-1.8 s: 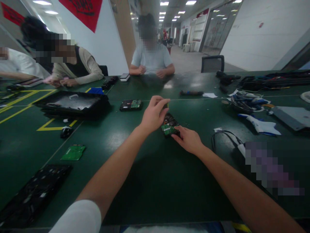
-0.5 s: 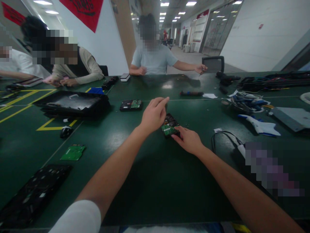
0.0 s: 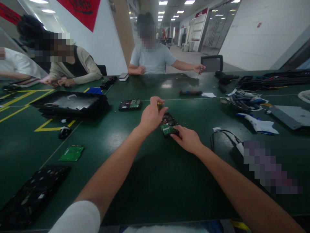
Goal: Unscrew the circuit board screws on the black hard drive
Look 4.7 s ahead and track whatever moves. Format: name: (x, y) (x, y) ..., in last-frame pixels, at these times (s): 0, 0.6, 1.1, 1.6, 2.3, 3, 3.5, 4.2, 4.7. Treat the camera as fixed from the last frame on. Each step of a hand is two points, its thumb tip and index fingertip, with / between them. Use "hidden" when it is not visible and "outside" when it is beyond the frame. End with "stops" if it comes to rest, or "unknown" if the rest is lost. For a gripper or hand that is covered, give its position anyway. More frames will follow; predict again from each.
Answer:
left hand: (165, 108)/(162, 101) (163, 108)/(169, 100) (167, 110)/(171, 102) (169, 109)/(168, 105) (163, 106)/(168, 101) (169, 109)/(168, 106) stops
right hand: (172, 134)/(174, 128) (174, 134)/(173, 131) (173, 134)/(171, 130) (172, 135)/(170, 132) (180, 133)/(175, 125) (190, 127)/(188, 122) (189, 126)/(187, 123) (191, 125)/(190, 126) (191, 126)/(191, 128)

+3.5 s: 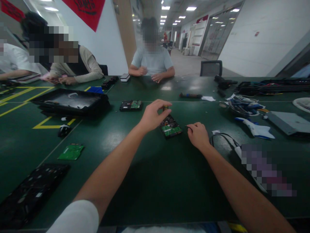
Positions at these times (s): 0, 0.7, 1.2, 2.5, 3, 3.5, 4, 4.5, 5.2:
left hand: (168, 110)/(172, 106) (168, 110)/(171, 106) (170, 111)/(172, 107) (166, 109)/(170, 106) (162, 108)/(164, 106) (163, 110)/(167, 108) stops
right hand: (189, 128)/(187, 125) (192, 127)/(190, 129) (192, 128)/(191, 130) (167, 131)/(165, 132) (177, 128)/(176, 124) (173, 136)/(173, 128) (172, 137)/(167, 133) (173, 133)/(166, 130) (173, 133)/(165, 129)

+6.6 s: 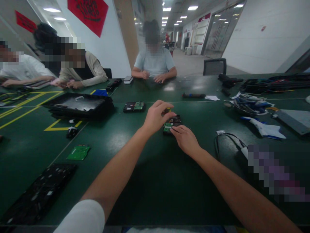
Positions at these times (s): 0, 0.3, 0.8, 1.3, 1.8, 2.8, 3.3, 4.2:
left hand: (174, 113)/(173, 108) (173, 112)/(175, 107) (172, 112)/(176, 108) (171, 107)/(172, 106) (167, 105)/(168, 108) stops

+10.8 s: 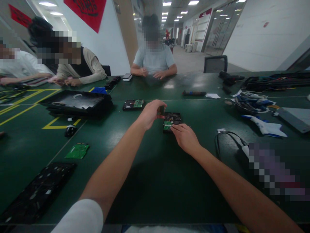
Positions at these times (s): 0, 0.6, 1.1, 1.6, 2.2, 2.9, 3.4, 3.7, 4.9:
left hand: (164, 103)/(165, 105) (166, 103)/(167, 106) (165, 104)/(167, 106) (167, 104)/(167, 106) (168, 104)/(168, 107) (167, 103)/(167, 105) (167, 103)/(167, 106) (166, 102)/(169, 105) (164, 106)/(170, 101)

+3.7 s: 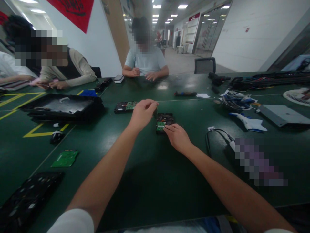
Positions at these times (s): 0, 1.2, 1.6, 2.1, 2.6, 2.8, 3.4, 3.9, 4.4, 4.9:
left hand: (157, 103)/(159, 106) (155, 107)/(160, 102) (155, 106)/(158, 103) (161, 110)/(158, 105) (156, 109)/(160, 103) (157, 109)/(159, 103) (159, 110)/(159, 104) (156, 108)/(158, 102) (156, 108)/(156, 103) (154, 109)/(157, 102)

